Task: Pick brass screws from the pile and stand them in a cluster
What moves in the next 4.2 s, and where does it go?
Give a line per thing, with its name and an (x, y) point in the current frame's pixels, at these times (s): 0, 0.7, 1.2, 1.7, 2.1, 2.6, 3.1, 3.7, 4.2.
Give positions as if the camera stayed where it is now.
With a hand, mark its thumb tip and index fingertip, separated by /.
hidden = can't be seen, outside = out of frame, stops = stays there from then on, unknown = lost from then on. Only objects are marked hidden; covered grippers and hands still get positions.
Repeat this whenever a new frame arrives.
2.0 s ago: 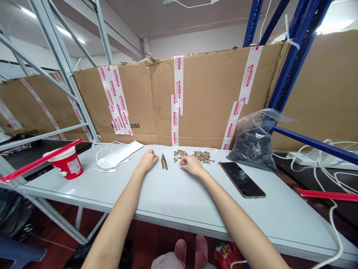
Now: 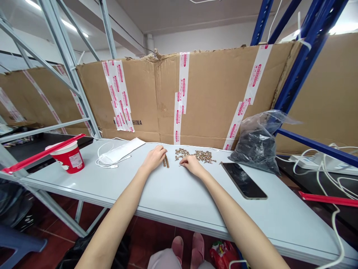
small brass screw: (180, 164) (177, 157) (177, 157) (178, 156) (176, 157) (176, 157) (176, 157) (176, 157) (167, 160)
left hand: (165, 153)/(167, 154) (174, 160)/(176, 159) (172, 159)/(175, 159) (172, 160)/(175, 158) (175, 161)/(172, 159) (172, 160)/(172, 160) (175, 160)/(171, 161) (171, 159)/(174, 159) (166, 158)/(168, 162)
right hand: (184, 164)/(179, 165) (176, 159)/(176, 155) (177, 158)/(179, 155) (177, 157)/(183, 155) (176, 158)/(182, 156) (176, 158)/(181, 156) (177, 157)/(182, 156) (178, 157)/(183, 155) (176, 160)/(177, 158)

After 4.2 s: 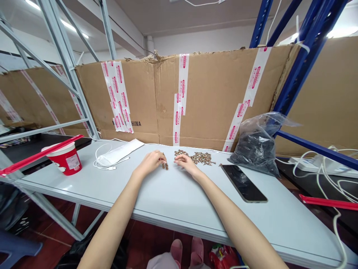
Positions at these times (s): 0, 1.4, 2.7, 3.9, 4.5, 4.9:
small brass screw: (166, 162) (161, 156) (159, 160) hidden hidden hidden
left hand: (165, 160)/(166, 164) (160, 156)/(163, 157) (159, 160)/(158, 158) (159, 163)/(160, 158) (157, 162)/(159, 158) (157, 160)/(158, 154)

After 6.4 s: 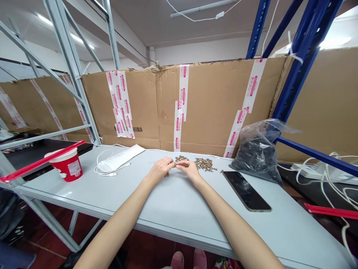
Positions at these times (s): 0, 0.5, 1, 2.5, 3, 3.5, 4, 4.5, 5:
right hand: (176, 166)/(176, 164) (176, 165)/(180, 160) (177, 164)/(184, 160) stops

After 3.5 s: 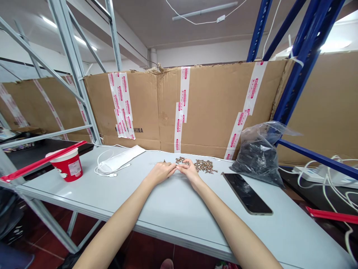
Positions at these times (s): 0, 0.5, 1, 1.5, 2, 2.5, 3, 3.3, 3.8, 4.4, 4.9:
left hand: (175, 169)/(172, 169) (176, 171)/(173, 168) (176, 170)/(173, 167) (175, 169)/(173, 168) (175, 169)/(172, 169) (176, 171)/(174, 167) (175, 169)/(173, 168) (175, 167)/(175, 168) (173, 166)/(176, 166) (175, 167)/(174, 168) (170, 162)/(170, 164)
right hand: (177, 166)/(184, 162) (177, 166)/(185, 162) (177, 166)/(185, 162) (177, 166)/(185, 162) (177, 166)/(185, 162) (178, 165)/(184, 162) (177, 165)/(184, 162) (177, 165)/(185, 162) (178, 165)/(183, 163) (176, 166)/(181, 164) (175, 168)/(177, 166)

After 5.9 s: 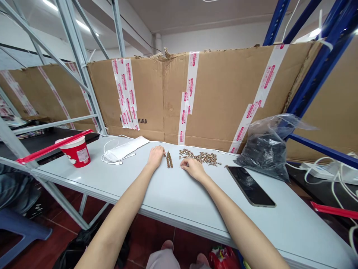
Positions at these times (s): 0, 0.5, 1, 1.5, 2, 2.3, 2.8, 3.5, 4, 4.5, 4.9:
left hand: (165, 152)/(164, 153) (166, 152)/(165, 154) (167, 153)/(165, 154) (169, 149)/(167, 151) (179, 160)/(180, 160) (177, 159)/(179, 160) (157, 151)/(156, 152) (152, 155)/(154, 157) (149, 156)/(152, 157) (150, 155)/(152, 156) (152, 148)/(153, 148)
right hand: (183, 167)/(181, 167) (181, 167)/(178, 167) (181, 168)/(179, 168) (183, 168)/(182, 168) (181, 160)/(183, 160) (181, 160)/(181, 160) (182, 159)/(182, 157) (182, 160)/(181, 159) (182, 161)/(180, 160) (182, 160)/(179, 160) (185, 164)/(181, 156)

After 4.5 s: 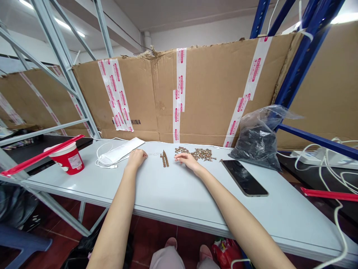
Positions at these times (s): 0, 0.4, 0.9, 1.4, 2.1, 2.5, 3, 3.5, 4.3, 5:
left hand: (145, 156)/(147, 157) (146, 149)/(148, 149) (157, 149)/(159, 148) (159, 149)/(161, 148) (159, 148)/(161, 147) (162, 150)/(165, 147) (170, 156)/(173, 154) stops
right hand: (177, 159)/(174, 159) (180, 162)/(176, 155) (178, 163)/(174, 156) (181, 158)/(179, 161) (177, 157)/(173, 155) (177, 157)/(175, 154) (171, 155)/(173, 150) (173, 152)/(174, 149) (173, 152)/(174, 149) (173, 153)/(176, 147)

